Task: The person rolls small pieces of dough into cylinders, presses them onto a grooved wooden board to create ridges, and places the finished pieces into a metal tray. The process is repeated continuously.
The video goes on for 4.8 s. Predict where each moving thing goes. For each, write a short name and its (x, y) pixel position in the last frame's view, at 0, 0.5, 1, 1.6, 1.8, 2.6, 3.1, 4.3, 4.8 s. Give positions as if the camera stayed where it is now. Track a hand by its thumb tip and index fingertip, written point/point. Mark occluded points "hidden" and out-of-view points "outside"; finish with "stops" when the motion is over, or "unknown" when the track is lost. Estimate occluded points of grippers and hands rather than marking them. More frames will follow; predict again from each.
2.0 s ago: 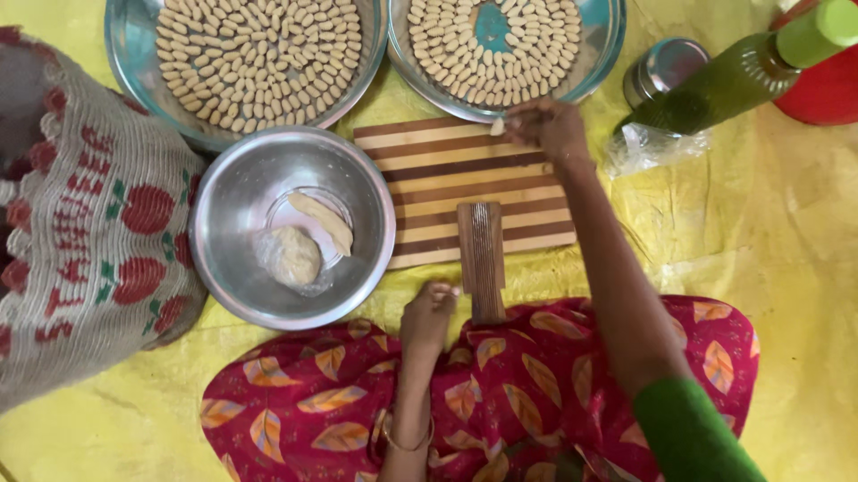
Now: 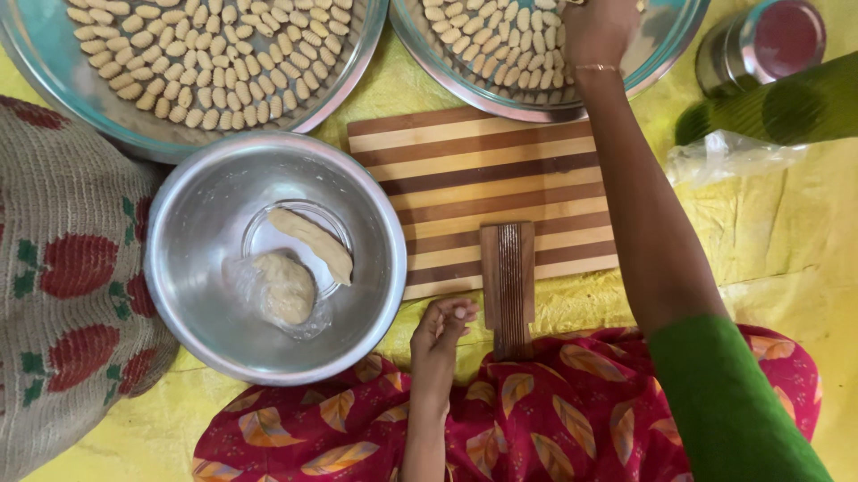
long dough strip: (316, 241) (316, 241) (316, 241) (331, 218) (312, 231) (490, 425) (486, 397) (299, 246) (299, 246)
left hand: (460, 308)/(470, 305) (462, 281)/(470, 278) (351, 229)/(357, 206) (334, 214)/(335, 193) (297, 211)/(302, 194) (525, 353)/(533, 350) (514, 341)/(518, 336) (515, 341)/(511, 277) (426, 321)/(476, 270)

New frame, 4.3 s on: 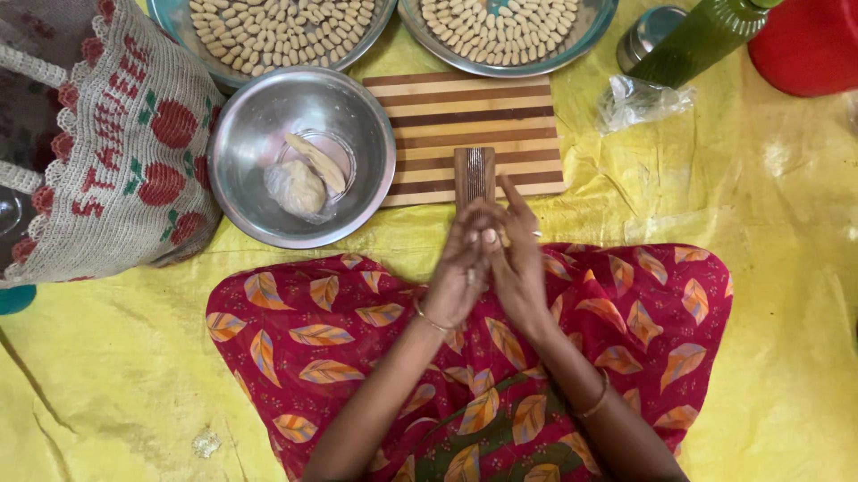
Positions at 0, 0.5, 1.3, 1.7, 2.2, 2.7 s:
small dough cylinder: hidden hidden hidden (482, 264) (495, 244) (487, 233)
left hand: (476, 234)/(479, 199) (410, 227)/(451, 190) (432, 236)/(449, 198) (441, 225)/(432, 220) (474, 233)/(473, 238) (482, 225)/(489, 223)
right hand: (481, 237)/(486, 207) (462, 263)/(454, 202) (468, 243)/(462, 205) (488, 245)/(469, 246) (501, 230)/(487, 239) (498, 233)/(490, 229)

